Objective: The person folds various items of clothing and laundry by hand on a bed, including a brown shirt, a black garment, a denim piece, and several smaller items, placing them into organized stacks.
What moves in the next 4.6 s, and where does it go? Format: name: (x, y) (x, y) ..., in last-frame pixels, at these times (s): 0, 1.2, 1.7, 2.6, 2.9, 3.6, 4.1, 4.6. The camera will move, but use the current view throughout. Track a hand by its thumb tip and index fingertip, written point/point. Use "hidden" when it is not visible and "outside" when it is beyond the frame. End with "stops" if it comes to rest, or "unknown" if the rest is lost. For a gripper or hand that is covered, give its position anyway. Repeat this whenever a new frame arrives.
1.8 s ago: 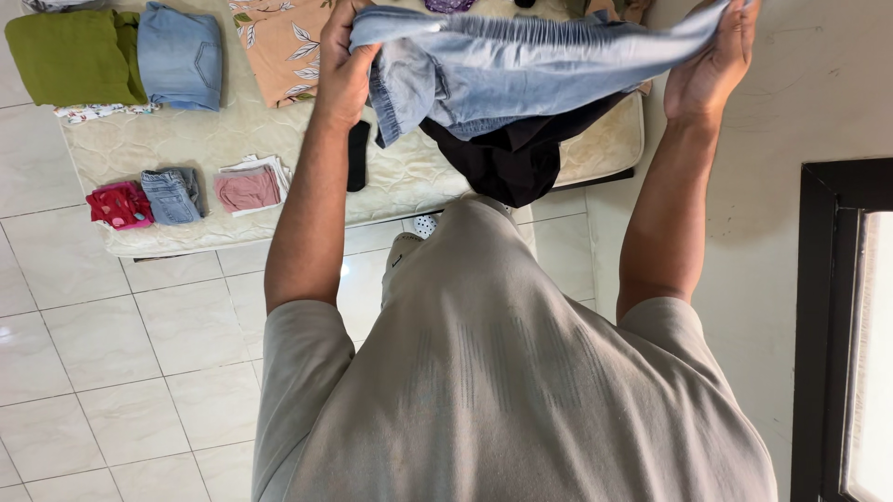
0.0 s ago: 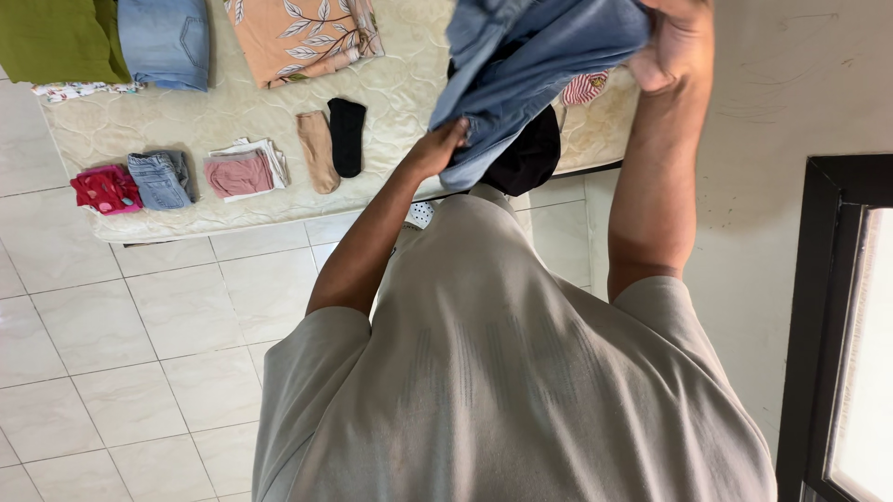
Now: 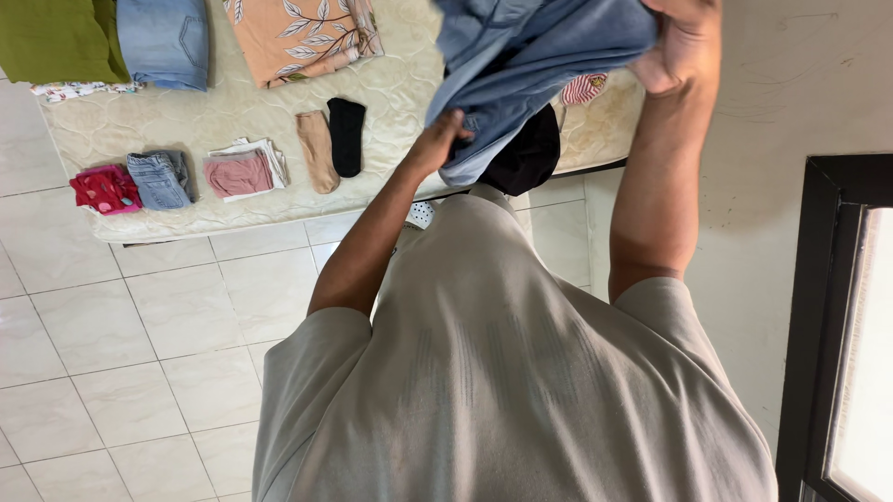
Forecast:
black dress with attached blue denim top: (527, 77) (535, 134) (520, 144) (533, 125) (534, 129) (518, 137) (503, 132) (527, 130)
left hand: (464, 118)/(467, 128) (431, 133)/(432, 128) (407, 129)/(414, 139) (419, 118)/(419, 108) (390, 136)/(385, 121) (406, 117)/(410, 77) (480, 132)/(492, 82) (490, 119)/(490, 72)
right hand: outside (643, 94)/(642, 67) (626, 104)/(641, 93) (681, 76)/(670, 61) (706, 79)/(705, 66) (652, 101)/(659, 88) (503, 145)/(507, 117) (573, 87)/(559, 90)

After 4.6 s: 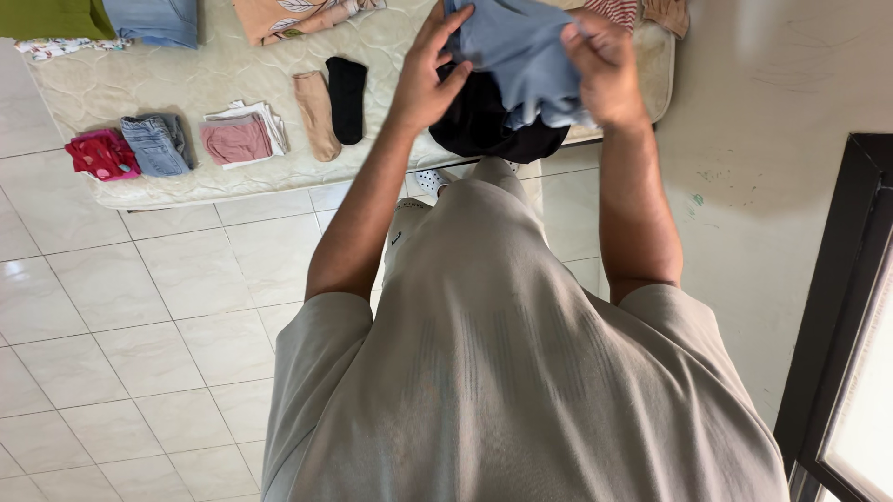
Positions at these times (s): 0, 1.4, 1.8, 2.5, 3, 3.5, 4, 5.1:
black dress with attached blue denim top: (513, 78) (429, 104) (466, 113) (456, 99) (503, 115) (516, 72) (508, 77) (483, 100)
left hand: (471, 65)/(470, 7) (349, 76)/(320, 21) (361, 128)/(374, 115) (380, 76)/(403, 67) (497, 130)/(497, 80) (336, 52)/(299, 49) (373, 89)/(357, 102) (381, 158)/(376, 131)
right hand: (567, 25)/(551, 29) (440, 128)/(421, 132) (555, 92)/(564, 51) (460, 141)/(464, 115) (528, 107)/(520, 93) (691, 62)/(736, 26) (648, 89)/(648, 85) (560, 139)/(590, 109)

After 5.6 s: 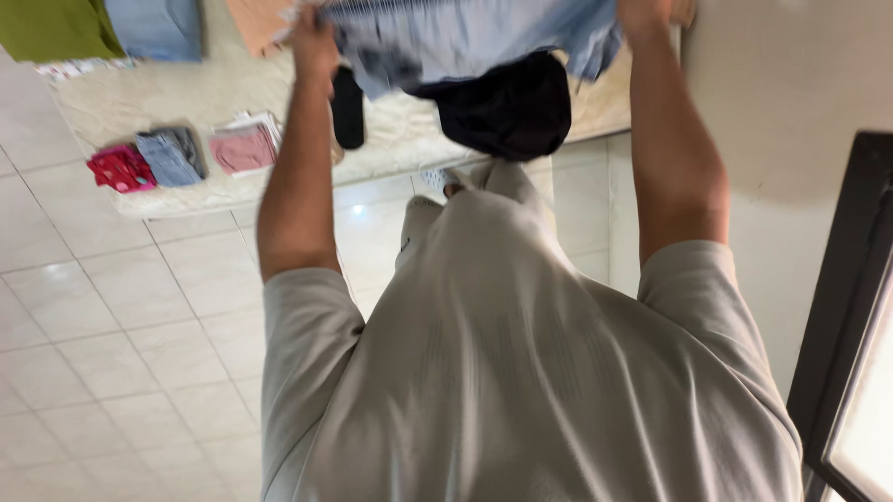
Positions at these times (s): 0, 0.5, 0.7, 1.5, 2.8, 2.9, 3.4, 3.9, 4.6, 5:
black dress with attached blue denim top: (491, 59) outside outside (476, 137) (482, 142) (474, 138) (500, 126) (520, 97) (457, 109) (428, 89)
left hand: (327, 25)/(317, 4) outside (365, 110)/(362, 91) (428, 159)/(419, 159) (352, 135)/(348, 143) (330, 113)/(327, 121) (501, 199)/(495, 161) (436, 140)/(447, 133) (416, 41)/(431, 5) outside

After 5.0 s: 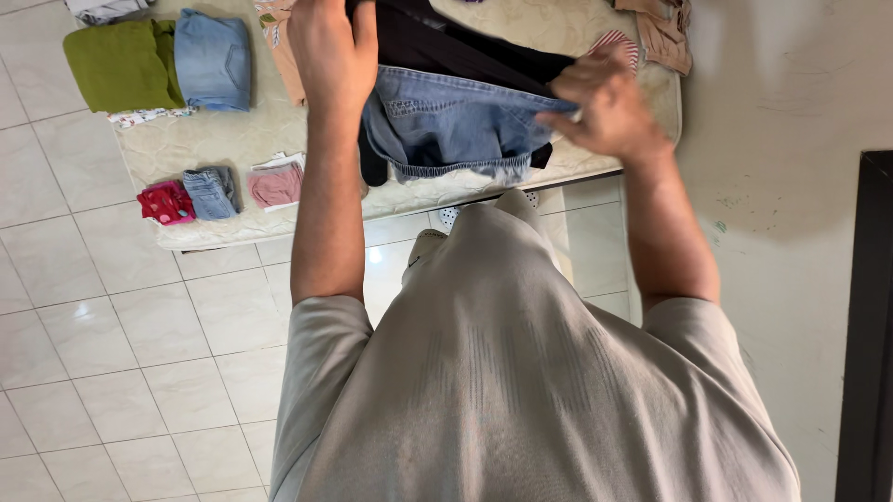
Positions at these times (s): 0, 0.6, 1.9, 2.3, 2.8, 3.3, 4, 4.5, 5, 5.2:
black dress with attached blue denim top: (467, 95) (540, 83) (447, 57) (453, 65) (538, 69) (525, 46) (520, 192) (487, 133) (479, 97) (476, 90)
left hand: (378, 2)/outside (453, 76)/(427, 80) (437, 50)/outside (478, 61)/(452, 2) (441, 114)/(433, 91) outside (340, 169)/(317, 146) (407, 109)/(396, 88) (414, 157)/(400, 145) (420, 162)/(400, 149)
right hand: (537, 123)/(559, 106) (631, 4)/(636, 7) (511, 90)/(499, 83) (495, 76)/(468, 75) outside outside/(800, 18) (803, 90)/(780, 95) (626, 77)/(615, 82) (542, 147)/(566, 131) (538, 151)/(544, 155)

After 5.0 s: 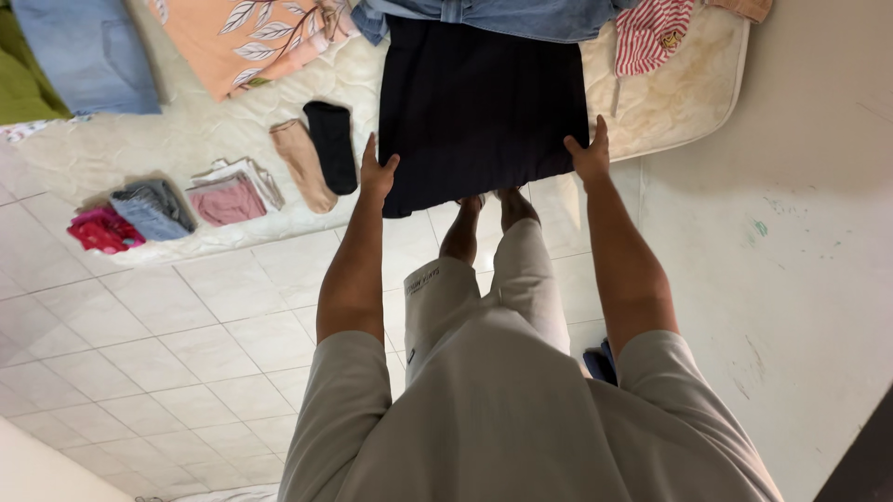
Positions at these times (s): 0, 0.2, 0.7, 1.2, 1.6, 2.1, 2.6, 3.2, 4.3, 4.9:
black dress with attached blue denim top: (483, 70) (478, 49) (508, 63) (505, 70) (501, 65) (496, 60) (491, 63) (491, 66) (486, 73) (510, 117)
left hand: (397, 155)/(378, 135) (406, 154)/(379, 135) (425, 152)/(417, 143) (395, 56)/(399, 50) (411, 105)/(401, 99) (433, 95)/(423, 67) (422, 87)/(415, 68) (373, 98)/(391, 85) (446, 141)/(430, 127) (434, 162)/(425, 151)
right hand: (565, 137)/(601, 113) (559, 133)/(568, 136) (576, 122)/(576, 113) (447, 58)/(457, 42) (477, 55)/(488, 37) (434, 87)/(431, 80) (454, 115)/(451, 106) (466, 77)/(466, 77) (557, 111)/(566, 109) (606, 130)/(607, 132)

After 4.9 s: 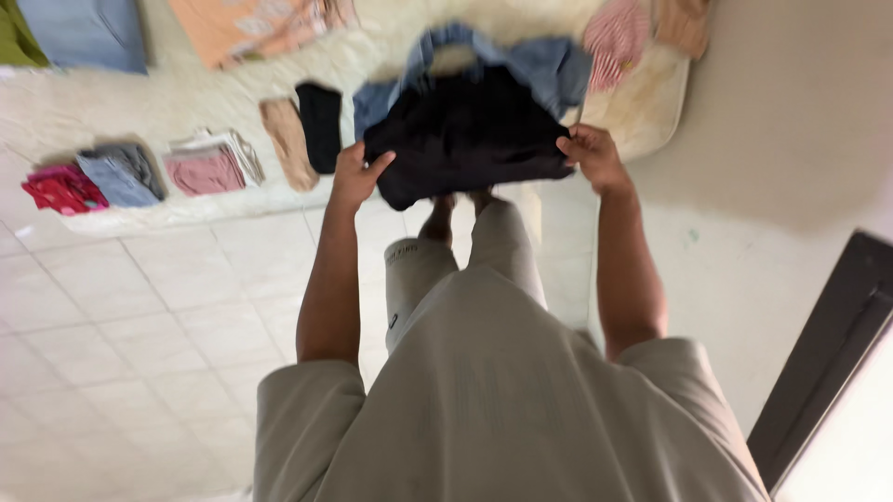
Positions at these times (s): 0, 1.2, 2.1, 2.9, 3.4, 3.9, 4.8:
black dress with attached blue denim top: (472, 123) (447, 91) (450, 123) (446, 111) (443, 104) (441, 116) (453, 108)
left hand: (395, 160)/(386, 149) (362, 186)/(339, 166) (386, 176)/(377, 160) unknown
right hand: (561, 141)/(561, 144) (561, 168)/(571, 154) (527, 145)/(527, 137) unknown

